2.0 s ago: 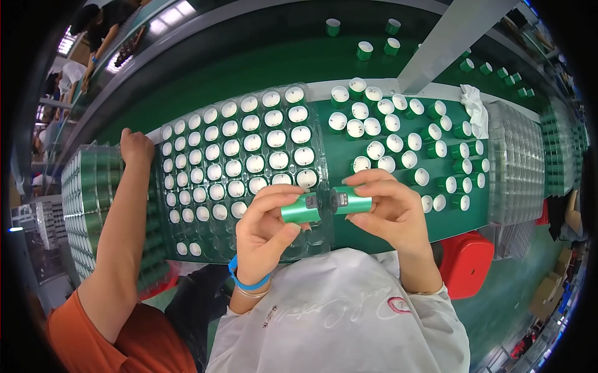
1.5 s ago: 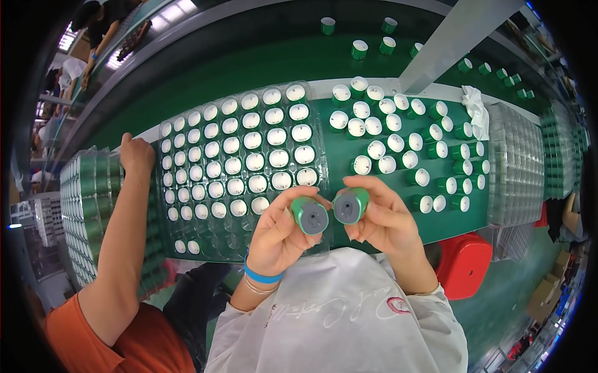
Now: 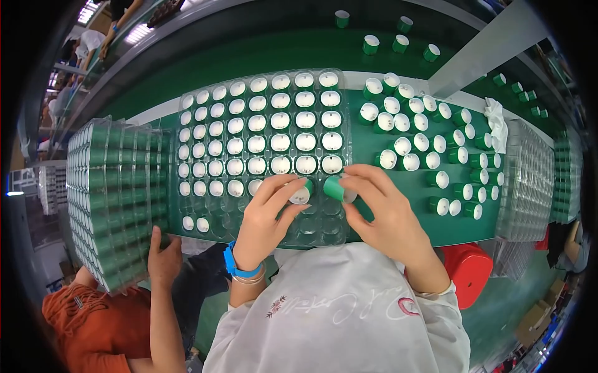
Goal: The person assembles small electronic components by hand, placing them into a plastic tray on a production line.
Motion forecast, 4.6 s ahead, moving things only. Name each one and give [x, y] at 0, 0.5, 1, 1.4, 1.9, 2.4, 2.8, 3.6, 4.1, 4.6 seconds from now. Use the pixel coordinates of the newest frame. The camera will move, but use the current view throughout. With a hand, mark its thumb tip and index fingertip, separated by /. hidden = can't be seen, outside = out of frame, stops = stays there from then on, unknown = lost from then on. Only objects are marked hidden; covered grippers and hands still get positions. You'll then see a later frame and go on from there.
green cylindrical component with white cap: [342, 19] [342, 19] [342, 19] [361, 47] [386, 95] [382, 196] [360, 195] [354, 195] [349, 194] [342, 184]
green cylindrical component with white cap: [370, 44] [370, 44] [370, 44] [362, 48] [474, 140] [448, 206] [429, 198] [421, 192] [406, 189] [400, 184]
left hand: [303, 207]/[303, 181] [307, 206]/[309, 181] [305, 38]/[307, 16] [326, 31]/[325, 16] [381, 108]/[380, 76] [366, 218]/[373, 180] [353, 213]/[348, 168] [346, 214]/[345, 172] [336, 213]/[341, 183] [315, 190]/[337, 172]
right hand: [351, 206]/[343, 185] [344, 199]/[330, 182] [364, 60]/[363, 46] [360, 66]/[355, 50] [431, 166]/[437, 131] [418, 221]/[432, 185] [399, 216]/[411, 174] [396, 214]/[404, 174] [390, 216]/[396, 183] [407, 192]/[383, 171]

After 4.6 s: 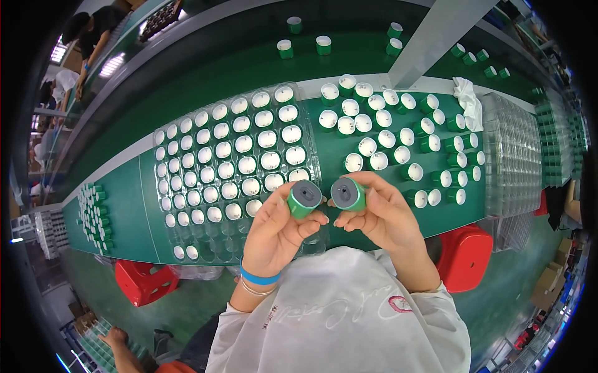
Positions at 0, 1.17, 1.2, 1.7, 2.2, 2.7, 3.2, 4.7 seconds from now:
green cylindrical component with white cap: [304, 199] [261, 227] [253, 230] [163, 252] [173, 238] [174, 238] hidden [174, 237]
green cylindrical component with white cap: [348, 194] [305, 209] [300, 207] [187, 244] [191, 231] [191, 234] hidden [187, 236]
left hand: [280, 207]/[301, 186] [267, 238]/[257, 220] [259, 241]/[249, 223] [172, 257]/[153, 239] [181, 242]/[179, 229] [174, 239]/[171, 229] [170, 239]/[157, 225] [160, 212]/[152, 199]
right hand: [373, 194]/[346, 177] [319, 227]/[311, 207] [313, 226]/[305, 205] [205, 246]/[186, 237] [201, 234]/[192, 223] [195, 231]/[190, 223] [185, 226]/[177, 224] [234, 81]/[232, 77]

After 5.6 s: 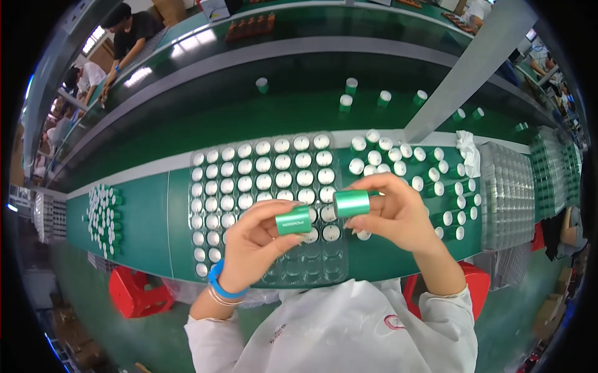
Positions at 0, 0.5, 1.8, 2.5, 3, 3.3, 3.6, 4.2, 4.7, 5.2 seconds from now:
green cylindrical component with white cap: [293, 221] [311, 244] [310, 244] [310, 231] [304, 241] [303, 241] [286, 254] [227, 262] [231, 254] [231, 254]
green cylindrical component with white cap: [351, 203] [355, 238] [356, 230] [350, 224] [351, 226] [343, 232] [310, 246] [238, 265] [238, 258] [248, 250]
green cylindrical component with white cap: [263, 86] [263, 86] [263, 86] [263, 86] [263, 86] [263, 86] [263, 86] [263, 86] [263, 86] [247, 107]
green cylindrical component with white cap: [346, 103] [346, 103] [346, 103] [346, 103] [346, 103] [346, 103] [346, 103] [346, 103] [346, 103] [326, 139]
left hand: [297, 239]/[293, 203] [314, 260]/[308, 233] [297, 254]/[304, 229] [289, 236]/[314, 224] [307, 256]/[292, 228] [308, 256]/[294, 228] [290, 266]/[281, 242] [229, 270]/[223, 251] [225, 255]/[220, 234] [216, 105]/[211, 90]
right hand: [357, 222]/[356, 187] [358, 257]/[361, 225] [368, 239]/[355, 217] [367, 224]/[345, 218] [352, 245]/[351, 219] [351, 247]/[352, 219] [327, 249]/[321, 230] [257, 274]/[256, 253] [258, 251]/[261, 233] [283, 123]/[278, 113]

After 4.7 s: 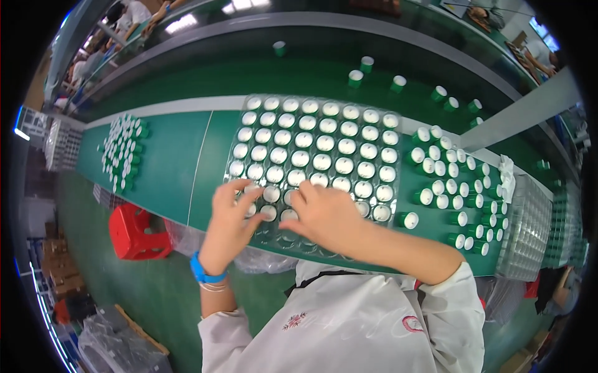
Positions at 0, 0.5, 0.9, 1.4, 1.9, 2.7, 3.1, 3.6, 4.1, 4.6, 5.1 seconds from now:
green cylindrical component with white cap: [279, 48] [292, 63] [308, 84] [362, 210] [353, 210] [356, 213] [354, 213] [350, 215] [340, 217] [265, 220] [312, 223]
green cylindrical component with white cap: [355, 78] [364, 112] [373, 156] [394, 211] [390, 219] [397, 217] [400, 212] [401, 213] [392, 210] [349, 220] [334, 227]
left hand: [259, 212]/[262, 187] [275, 58]/[273, 41] [310, 95]/[309, 68] [366, 231]/[366, 193] [360, 228]/[359, 195] [363, 231]/[360, 192] [342, 210]/[367, 197] [355, 229]/[353, 191] [348, 233]/[348, 200] [267, 235]/[263, 208] [305, 237]/[318, 218]
right hand: [298, 215]/[307, 197] [348, 92]/[345, 81] [389, 169]/[391, 141] [404, 229]/[418, 201] [399, 236]/[408, 203] [400, 235]/[407, 202] [426, 212]/[395, 197] [402, 229]/[413, 194] [390, 230]/[397, 205] [353, 232]/[355, 208] [344, 238]/[335, 221]

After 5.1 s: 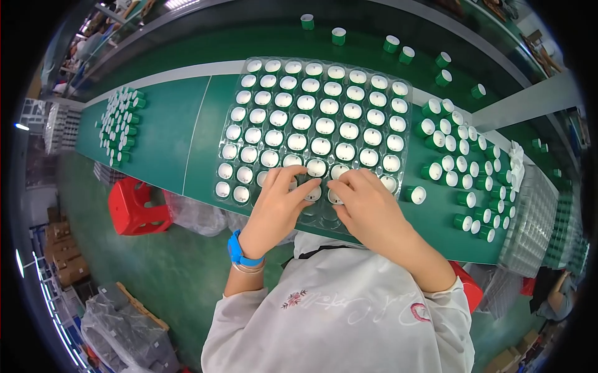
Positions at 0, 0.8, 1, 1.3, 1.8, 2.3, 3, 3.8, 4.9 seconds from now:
green cylindrical component with white cap: [335, 195] [379, 177] stops
green cylindrical component with white cap: [307, 21] [307, 21] [298, 22] [344, 41] [380, 173] [382, 175] [383, 184] [376, 186] [361, 178]
green cylindrical component with white cap: [338, 36] [350, 58] [355, 66] [363, 83] [407, 182] [409, 188] [408, 191] [404, 195] [409, 183]
left hand: [304, 205]/[318, 185] [295, 34]/[299, 13] [294, 37]/[299, 24] [316, 81]/[315, 53] [352, 199]/[352, 161] [349, 196]/[350, 160] [357, 211]/[359, 171] [356, 212]/[356, 170] [345, 196]/[339, 158]
right hand: [345, 208]/[336, 189] [327, 53]/[320, 33] [324, 51]/[321, 37] [370, 98]/[364, 74] [407, 205]/[416, 168] [405, 207]/[414, 172] [406, 210]/[415, 174] [402, 216]/[414, 177] [400, 200]/[420, 170]

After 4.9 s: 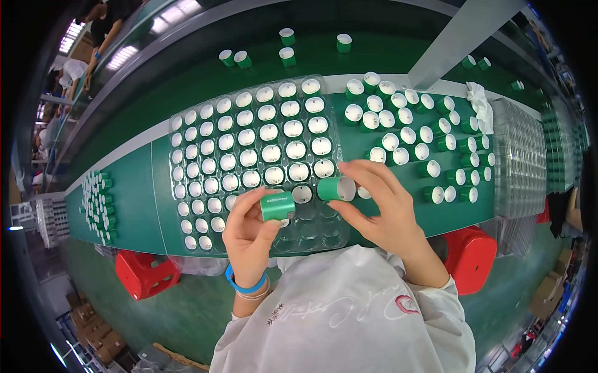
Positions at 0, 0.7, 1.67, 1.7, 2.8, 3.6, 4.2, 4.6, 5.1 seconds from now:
green cylindrical component with white cap: [278, 206] [285, 217] [304, 216] [304, 216] [304, 216] hidden hidden hidden hidden
green cylindrical component with white cap: [335, 189] [339, 209] [328, 214] stops
green cylindrical component with white cap: [227, 58] [227, 58] [227, 58] [227, 58] [275, 204] [298, 215] [294, 213] stops
green cylindrical component with white cap: [242, 60] [242, 60] [242, 60] [242, 60] [331, 180] [349, 199] [351, 199] [344, 203] [345, 203]
left hand: [279, 222]/[261, 189] [297, 228]/[281, 203] [209, 108]/[206, 83] [204, 97]/[201, 72] [260, 214]/[278, 185] [296, 230]/[294, 196] [301, 231]/[292, 193] [298, 227]/[289, 191] [297, 234]/[288, 203]
right hand: [339, 206]/[342, 171] [344, 225]/[341, 201] [269, 98]/[269, 85] [256, 89]/[257, 76] [350, 164]/[334, 168] [362, 208]/[359, 180] [362, 217]/[358, 182] [355, 219]/[349, 178] [360, 213]/[352, 183]

